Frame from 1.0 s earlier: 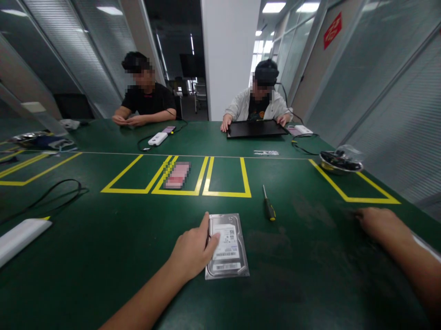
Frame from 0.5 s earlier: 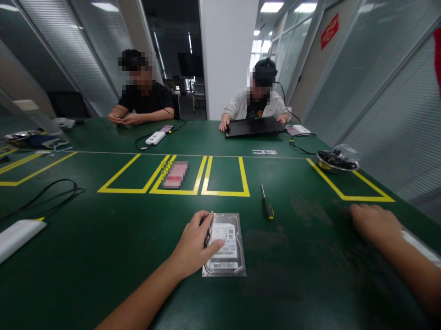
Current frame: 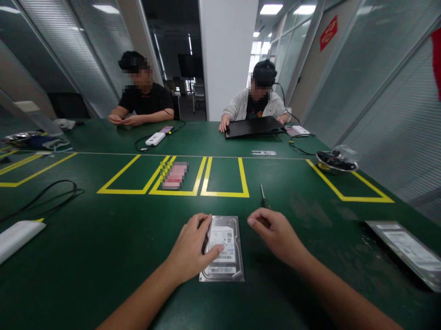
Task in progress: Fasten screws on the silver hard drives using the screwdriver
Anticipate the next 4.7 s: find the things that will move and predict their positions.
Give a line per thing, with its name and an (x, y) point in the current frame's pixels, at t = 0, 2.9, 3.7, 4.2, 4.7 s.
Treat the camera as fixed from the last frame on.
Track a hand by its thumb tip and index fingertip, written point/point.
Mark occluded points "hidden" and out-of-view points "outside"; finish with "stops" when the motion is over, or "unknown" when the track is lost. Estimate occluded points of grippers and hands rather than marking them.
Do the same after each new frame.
right hand: (250, 219)/(249, 225) (226, 231)/(224, 233) (227, 230)/(226, 234) (229, 233)/(228, 241) (247, 217)/(244, 222)

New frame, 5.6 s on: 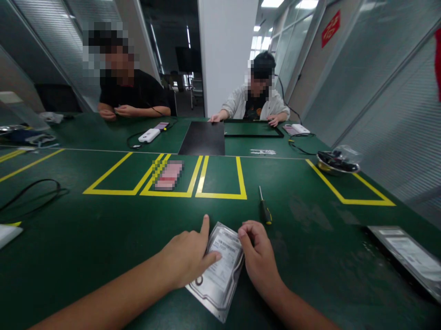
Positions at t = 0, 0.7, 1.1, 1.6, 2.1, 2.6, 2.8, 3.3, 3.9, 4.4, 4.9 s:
silver hard drive with white label: (219, 269) (227, 268) (227, 269) (225, 268) (226, 262) (226, 249) stops
left hand: (218, 250)/(209, 216) (219, 240)/(224, 235) (225, 245)/(232, 241) (209, 224)/(207, 224) (208, 224)/(208, 227) (209, 221)/(209, 225) (207, 219)/(208, 224) (209, 224)/(209, 227) (213, 226)/(212, 225) (208, 222)/(208, 223) (210, 219)/(211, 221)
right hand: (242, 231)/(239, 238) (231, 236)/(228, 239) (231, 236)/(227, 244) (209, 327)/(204, 261) (220, 314)/(208, 253) (217, 297)/(210, 242) (216, 295)/(211, 240) (216, 294)/(211, 239) (217, 294)/(212, 240) (219, 296)/(213, 240) (224, 276)/(220, 236)

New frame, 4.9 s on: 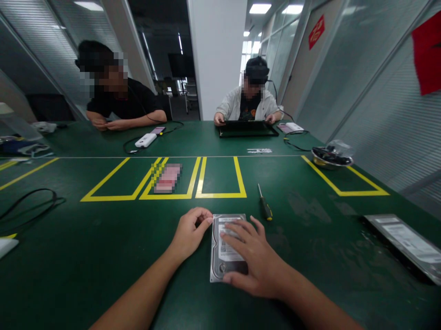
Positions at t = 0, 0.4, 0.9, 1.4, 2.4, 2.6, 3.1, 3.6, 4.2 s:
black and yellow screwdriver: (264, 205) (264, 204) (262, 202) (243, 223) (243, 228) (242, 228) (242, 227) (242, 224) (251, 204)
right hand: (228, 273)/(222, 234) (263, 213)/(264, 202) (255, 208)/(255, 200) (234, 235)/(235, 222) (235, 240)/(234, 227) (235, 240)/(234, 227) (235, 240)/(234, 227) (239, 234)/(233, 225) (248, 209)/(247, 191)

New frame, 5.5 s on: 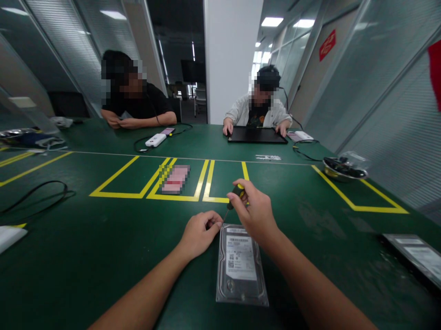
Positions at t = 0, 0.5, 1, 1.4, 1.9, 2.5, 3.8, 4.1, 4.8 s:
black and yellow screwdriver: (234, 197) (230, 202) stops
left hand: (220, 223)/(222, 227) (221, 226)/(222, 226) (226, 235)/(221, 225) stops
right hand: (231, 194)/(232, 187) (228, 195)/(227, 186) (230, 196)/(230, 193) (224, 196)/(224, 193) (227, 195)/(227, 193) (229, 193)/(232, 193) (230, 193)/(230, 192) stops

